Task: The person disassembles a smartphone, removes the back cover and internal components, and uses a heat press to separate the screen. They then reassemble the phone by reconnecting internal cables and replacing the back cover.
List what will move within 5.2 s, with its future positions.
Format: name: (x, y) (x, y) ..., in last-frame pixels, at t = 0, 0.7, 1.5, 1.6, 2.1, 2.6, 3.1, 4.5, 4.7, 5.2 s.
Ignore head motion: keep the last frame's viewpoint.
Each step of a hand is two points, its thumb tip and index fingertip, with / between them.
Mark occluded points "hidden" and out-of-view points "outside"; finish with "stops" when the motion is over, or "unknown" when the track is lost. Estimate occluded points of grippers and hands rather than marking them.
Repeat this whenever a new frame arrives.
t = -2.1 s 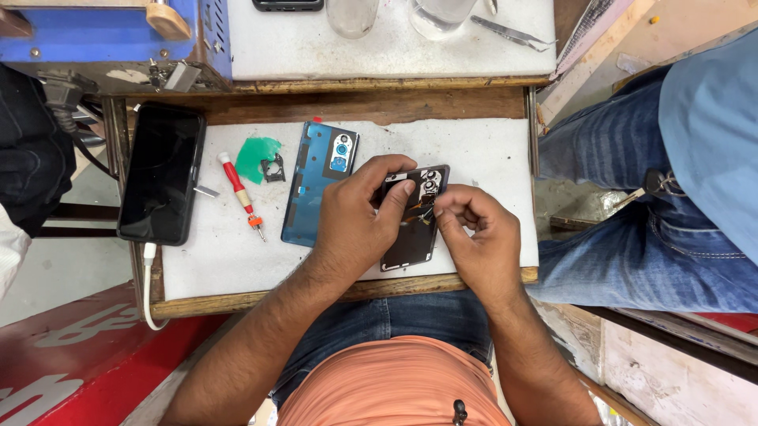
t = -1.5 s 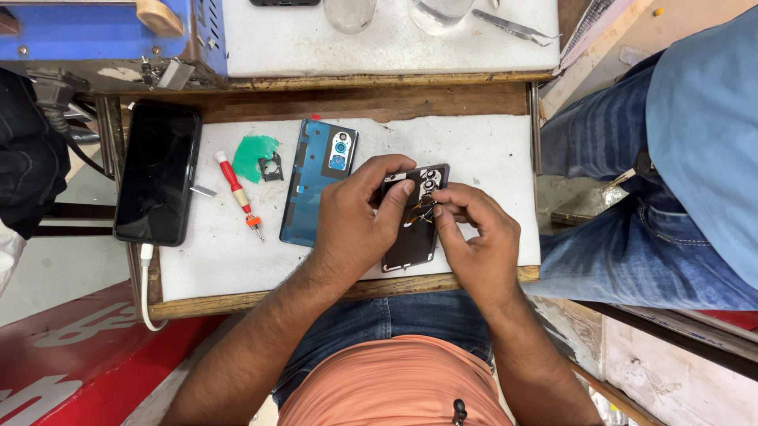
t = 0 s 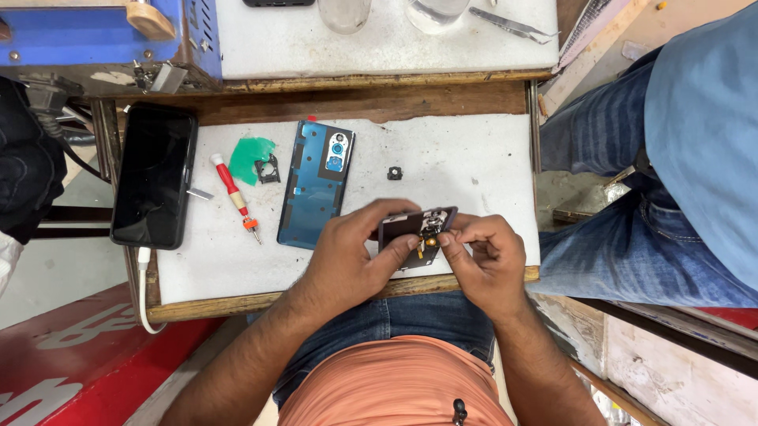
purple phone back cover with black inner side: (417, 234) (432, 246) (420, 217) (420, 216) (423, 212) (415, 207) (418, 209) stops
left hand: (414, 242)/(411, 209) (412, 249)/(424, 232) (420, 221)/(409, 209) (419, 218)/(409, 206) (424, 212)/(413, 199) (418, 203)/(411, 197) (425, 206)/(410, 194) (422, 204)/(415, 189) (420, 204)/(412, 195) (421, 206)/(413, 199)
right hand: (447, 241)/(459, 237) (457, 244)/(475, 225) (447, 222)/(452, 210) (446, 219)/(452, 209) (447, 211)/(452, 202) (443, 206)/(447, 199) (443, 208)/(448, 201) (440, 196)/(449, 172) stops

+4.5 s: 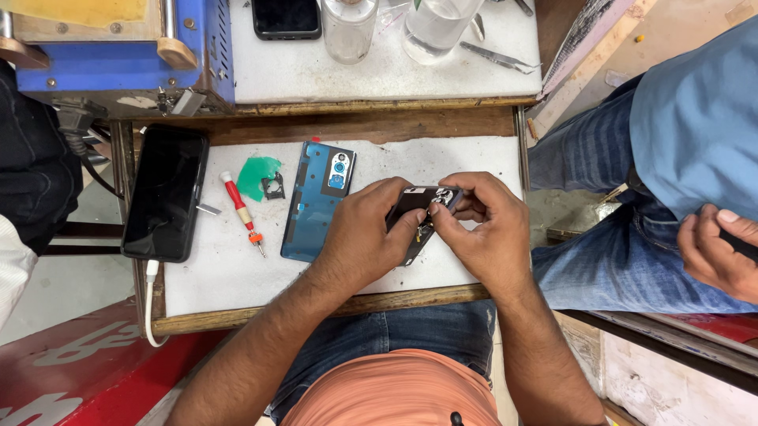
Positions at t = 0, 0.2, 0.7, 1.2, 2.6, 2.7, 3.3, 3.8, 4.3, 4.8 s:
purple phone back cover with black inner side: (420, 218) (420, 218) (419, 220) (419, 219) (410, 194) (415, 192) (314, 130) outside outside outside
left hand: (420, 213)/(413, 199) (418, 213)/(410, 204) (419, 214)/(412, 208) (420, 262)/(426, 254) (416, 253)/(413, 207) (418, 248)/(418, 204) (339, 192)/(327, 144) (142, 64)/outside (144, 35)/outside (153, 8)/outside
right hand: (436, 206)/(444, 183) (434, 205)/(443, 186) (434, 206)/(445, 188) (472, 230)/(482, 235) (428, 219)/(431, 191) (431, 218)/(436, 192) (429, 213)/(430, 188) (416, 231)/(410, 219) (373, 250)/(364, 236) outside

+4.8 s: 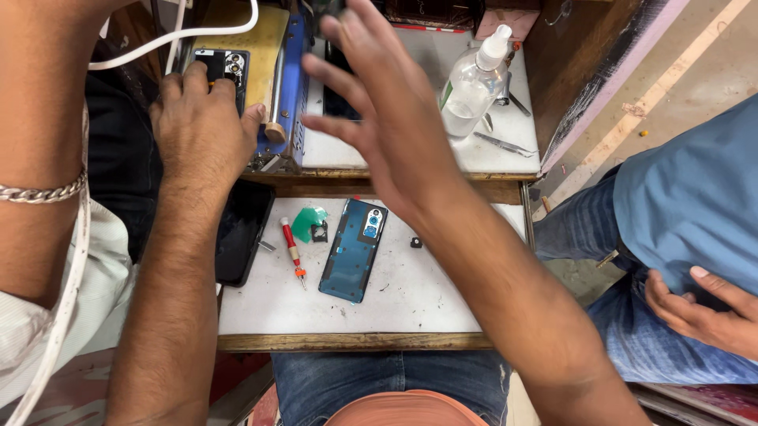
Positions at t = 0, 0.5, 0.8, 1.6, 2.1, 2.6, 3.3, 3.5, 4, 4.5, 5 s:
purple phone back cover with black inner side: (217, 92) (213, 89) (216, 83) (221, 87) (227, 84) (233, 81) (238, 81) (238, 82) (237, 82) (234, 87) (232, 86)
opened phone body with exposed internals: hidden hidden (497, 232) (462, 249) stops
left hand: (272, 102)/(230, 79) (269, 99)/(230, 80) (263, 99)/(228, 81) (251, 100)/(232, 79) (254, 105)/(222, 52) (253, 96)/(224, 45) (248, 86)/(235, 59) (250, 87)/(237, 60) (249, 91)/(238, 65) (247, 95)/(219, 56) (245, 94)/(223, 60)

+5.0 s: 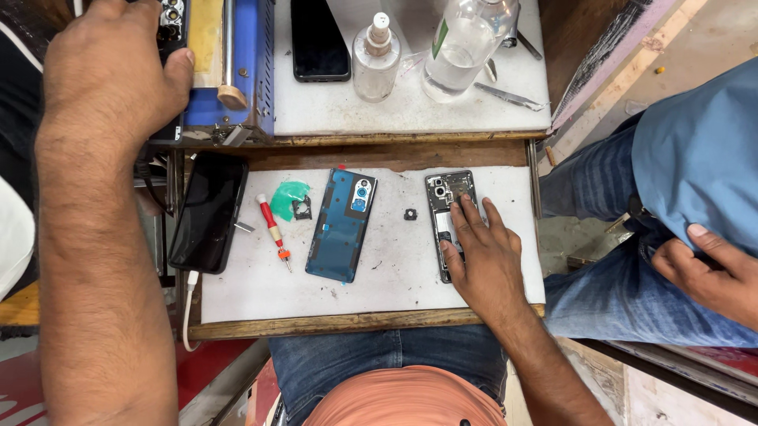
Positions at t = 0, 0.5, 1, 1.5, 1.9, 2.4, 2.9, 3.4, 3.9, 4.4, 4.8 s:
purple phone back cover with black inner side: (166, 50) (168, 53) (154, 54) (152, 54) (155, 60) (161, 54) (165, 55) (162, 58) (163, 59) (157, 59) (156, 63)
left hand: (185, 60)/(149, 14) (187, 59)/(151, 16) (181, 56)/(145, 15) (183, 57)/(148, 15) (180, 59)/(145, 22) (179, 56)/(144, 20) (178, 57)/(144, 21) (181, 59)/(150, 22) (179, 60)/(146, 21) (183, 59)/outside (185, 59)/(152, 18)
right hand: (445, 247)/(456, 209) (440, 248)/(454, 209) (432, 249)/(447, 209) (464, 247)/(470, 216) (459, 285)/(476, 246) (464, 281)/(473, 243) (457, 281)/(479, 237) (454, 281)/(473, 239) (453, 282)/(471, 242) (463, 285)/(478, 241) (464, 283)/(478, 241)

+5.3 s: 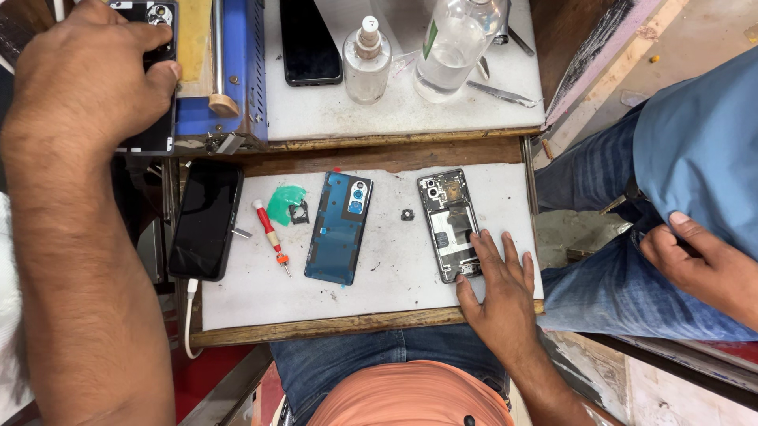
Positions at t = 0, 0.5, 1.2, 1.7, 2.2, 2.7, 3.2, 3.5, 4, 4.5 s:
left hand: (169, 72)/(149, 34) (165, 78)/(148, 36) (180, 53)/(169, 29) (188, 39)/(180, 21) (188, 58)/(155, 25) (178, 67)/(144, 30) (183, 71)/(147, 36) (170, 65)/(146, 35) (167, 62)/(146, 31) (167, 63)/(150, 30)

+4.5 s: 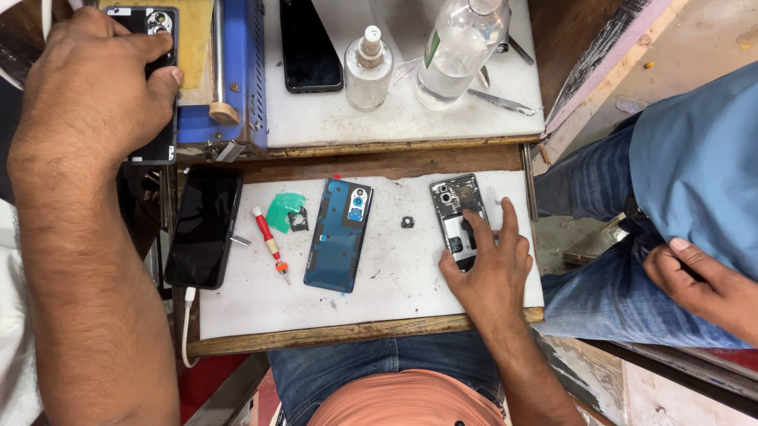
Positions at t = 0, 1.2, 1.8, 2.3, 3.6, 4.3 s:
right hand: (445, 258)/(469, 215) (383, 314)/(377, 306) (384, 318)/(376, 309) (447, 269)/(462, 232) (458, 260)/(452, 230) (461, 285)/(449, 234)

